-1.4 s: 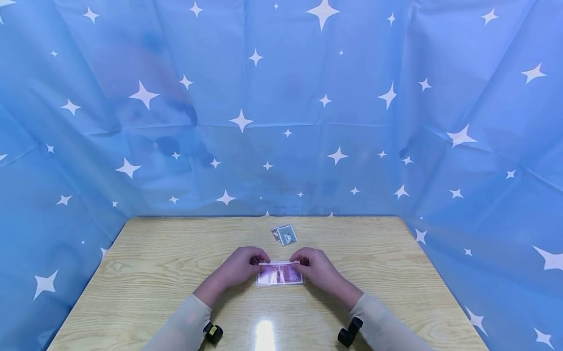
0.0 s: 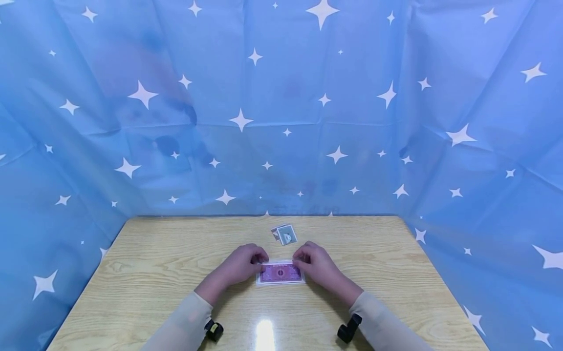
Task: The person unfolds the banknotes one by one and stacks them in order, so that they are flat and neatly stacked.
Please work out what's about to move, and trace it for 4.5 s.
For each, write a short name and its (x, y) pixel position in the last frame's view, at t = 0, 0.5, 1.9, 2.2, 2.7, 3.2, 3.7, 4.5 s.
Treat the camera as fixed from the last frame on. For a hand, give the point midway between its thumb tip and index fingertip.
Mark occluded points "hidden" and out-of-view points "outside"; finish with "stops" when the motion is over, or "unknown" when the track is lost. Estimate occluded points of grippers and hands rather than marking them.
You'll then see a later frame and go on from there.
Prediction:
left hand: (273, 265) (281, 246) (290, 236) stops
right hand: (300, 262) (303, 245) (296, 235) stops

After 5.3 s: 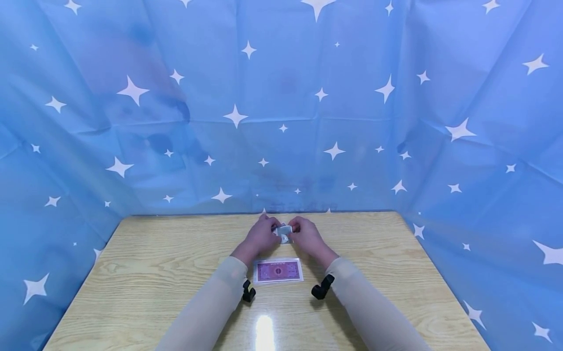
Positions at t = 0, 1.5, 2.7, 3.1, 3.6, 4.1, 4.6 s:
gray-green banknote: (284, 232) (283, 233) (280, 237) (280, 242) (278, 254) (279, 259) (278, 261)
left hand: (287, 234) (289, 228) (285, 236) (281, 238) (280, 250) (280, 254) (283, 255)
right hand: (295, 232) (294, 228) (293, 229) (292, 234) (292, 248) (292, 257) (293, 258)

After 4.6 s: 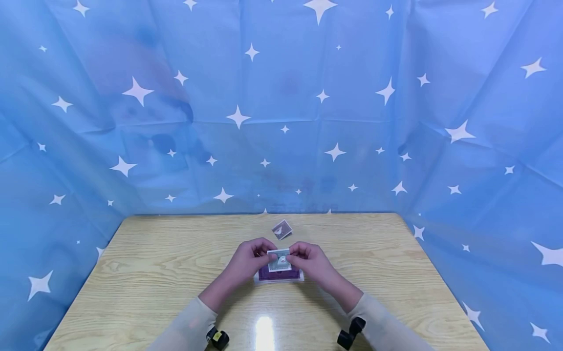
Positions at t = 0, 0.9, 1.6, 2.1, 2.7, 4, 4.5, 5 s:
left hand: (284, 255) (283, 257) (283, 257) (282, 257) (279, 257) (275, 259) (274, 262) (274, 264)

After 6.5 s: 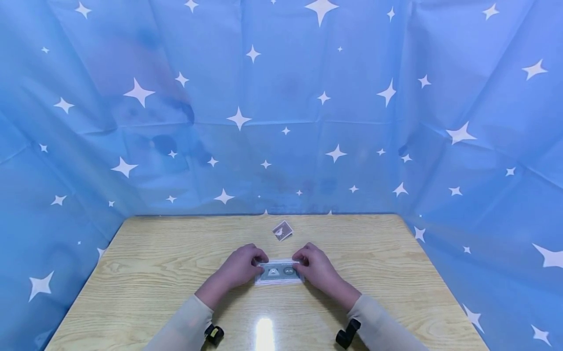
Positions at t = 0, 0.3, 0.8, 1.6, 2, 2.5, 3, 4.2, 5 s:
left hand: (272, 268) (271, 265) (274, 251) (283, 231) (285, 234) (286, 233) (287, 233) (284, 227) (286, 228)
right hand: (299, 264) (300, 263) (301, 252) (292, 223) (289, 229) (290, 232) (295, 230) (294, 224) (293, 225)

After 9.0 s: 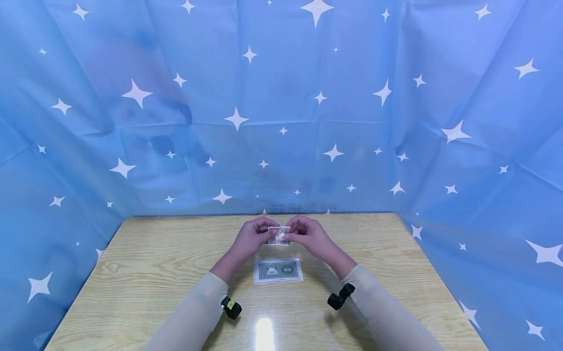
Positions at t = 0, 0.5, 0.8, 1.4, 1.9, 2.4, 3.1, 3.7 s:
brownish-pink banknote: (280, 236) (280, 237) (285, 238) (283, 238) (282, 240) (281, 245) (279, 260) (279, 268)
left hand: (286, 229) (285, 230) (284, 230) (281, 231) (279, 233) (279, 240) (278, 255) (277, 262)
right hand: (291, 234) (292, 234) (293, 235) (297, 233) (300, 233) (299, 239) (298, 255) (296, 262)

